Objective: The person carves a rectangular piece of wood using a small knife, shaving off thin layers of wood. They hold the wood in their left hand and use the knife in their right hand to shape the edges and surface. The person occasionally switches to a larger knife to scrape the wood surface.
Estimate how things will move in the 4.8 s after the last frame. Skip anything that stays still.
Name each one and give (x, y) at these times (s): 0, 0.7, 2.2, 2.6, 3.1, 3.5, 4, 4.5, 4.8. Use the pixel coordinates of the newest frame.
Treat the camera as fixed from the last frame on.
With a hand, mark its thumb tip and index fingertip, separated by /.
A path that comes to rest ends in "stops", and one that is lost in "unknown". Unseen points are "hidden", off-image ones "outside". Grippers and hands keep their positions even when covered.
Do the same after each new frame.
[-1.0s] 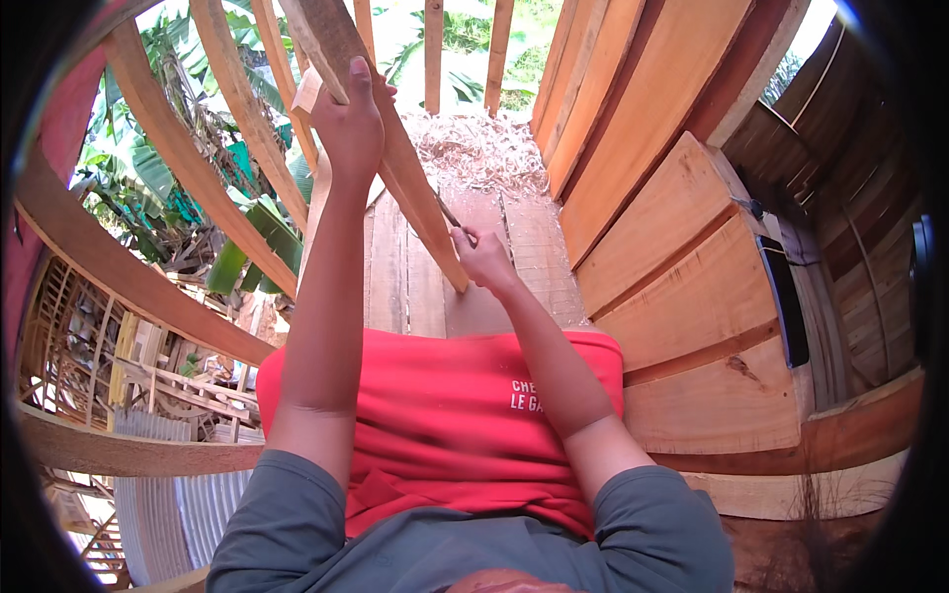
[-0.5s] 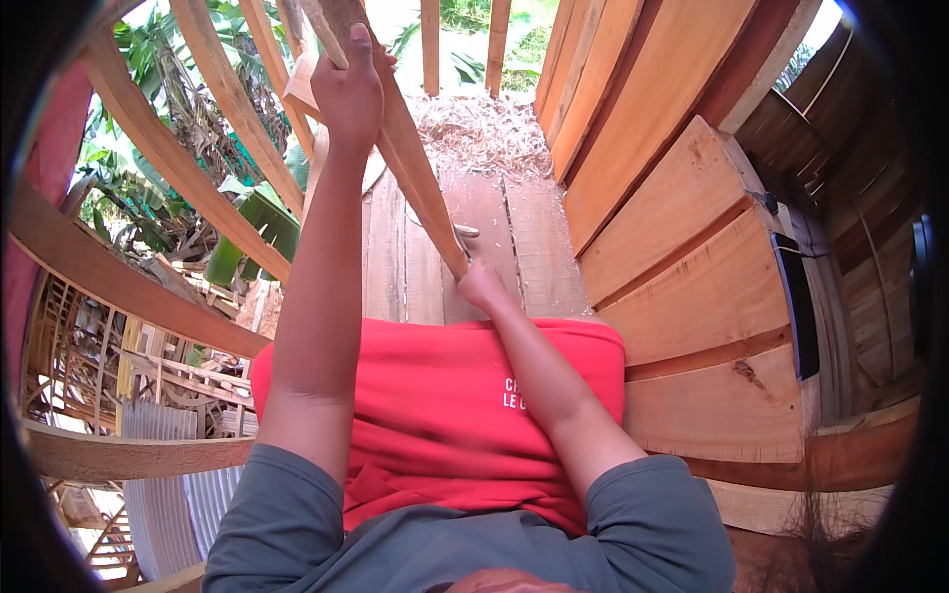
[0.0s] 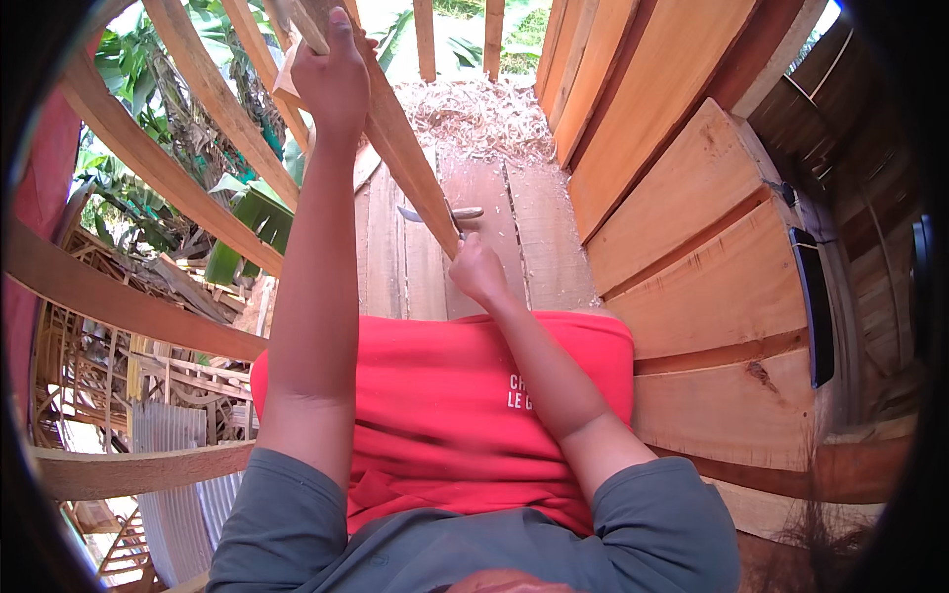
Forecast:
long carved piece of wood: (380, 110) (417, 110) (421, 116) (405, 109) (274, 65) (215, 59) (270, 110) (307, 126) (332, 141)
small straight-bladed knife: (461, 237) (484, 245) (487, 255) (480, 252) (485, 230) (474, 238) (468, 246) (472, 244) (507, 234)
left hand: (341, 13)/(357, 30) outside/(390, 17) outside/(403, 17) (376, 8)/(386, 25) (167, 56)/(235, 8) (251, 58)/(227, 34) (318, 104)/(292, 83) (343, 118)/(317, 98) (359, 133)/(337, 120)
right hand: (459, 259)/(469, 256) (478, 260)/(486, 266) (479, 263)/(487, 271) (480, 273)/(486, 273) (489, 245)/(494, 255) (478, 249)/(484, 263) (473, 257)/(480, 270) (477, 252)/(485, 258) (515, 259)/(525, 243)

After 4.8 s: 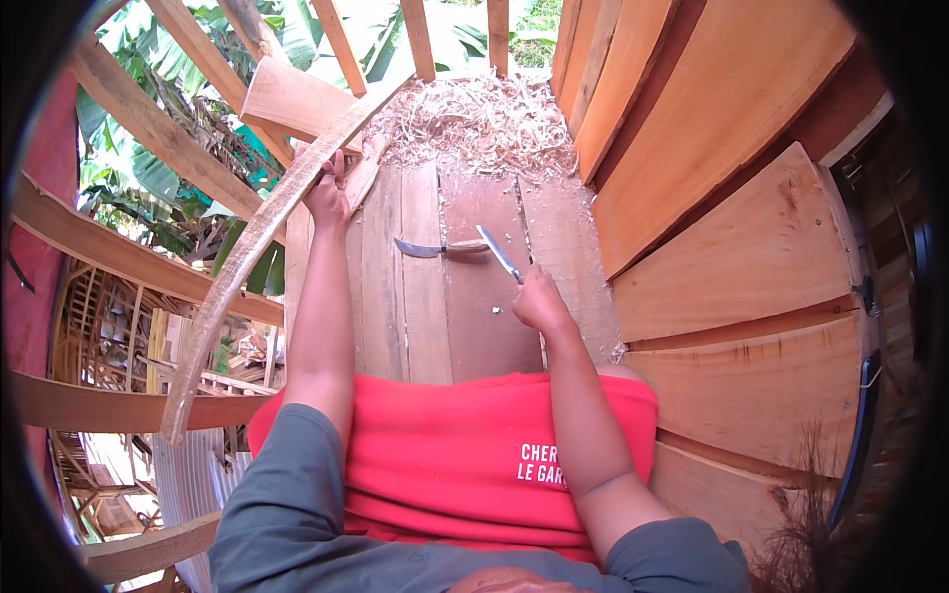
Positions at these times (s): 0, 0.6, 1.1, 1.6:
long carved piece of wood: (301, 176) (316, 203) (345, 184) (344, 237)
left hand: (331, 163)/(306, 148) (325, 183)/(328, 173) (330, 196)/(340, 191) (488, 249)/(503, 215)
right hand: (521, 296)/(532, 277) (520, 292)/(536, 277) (533, 286)/(539, 282) (511, 241)/(472, 247)

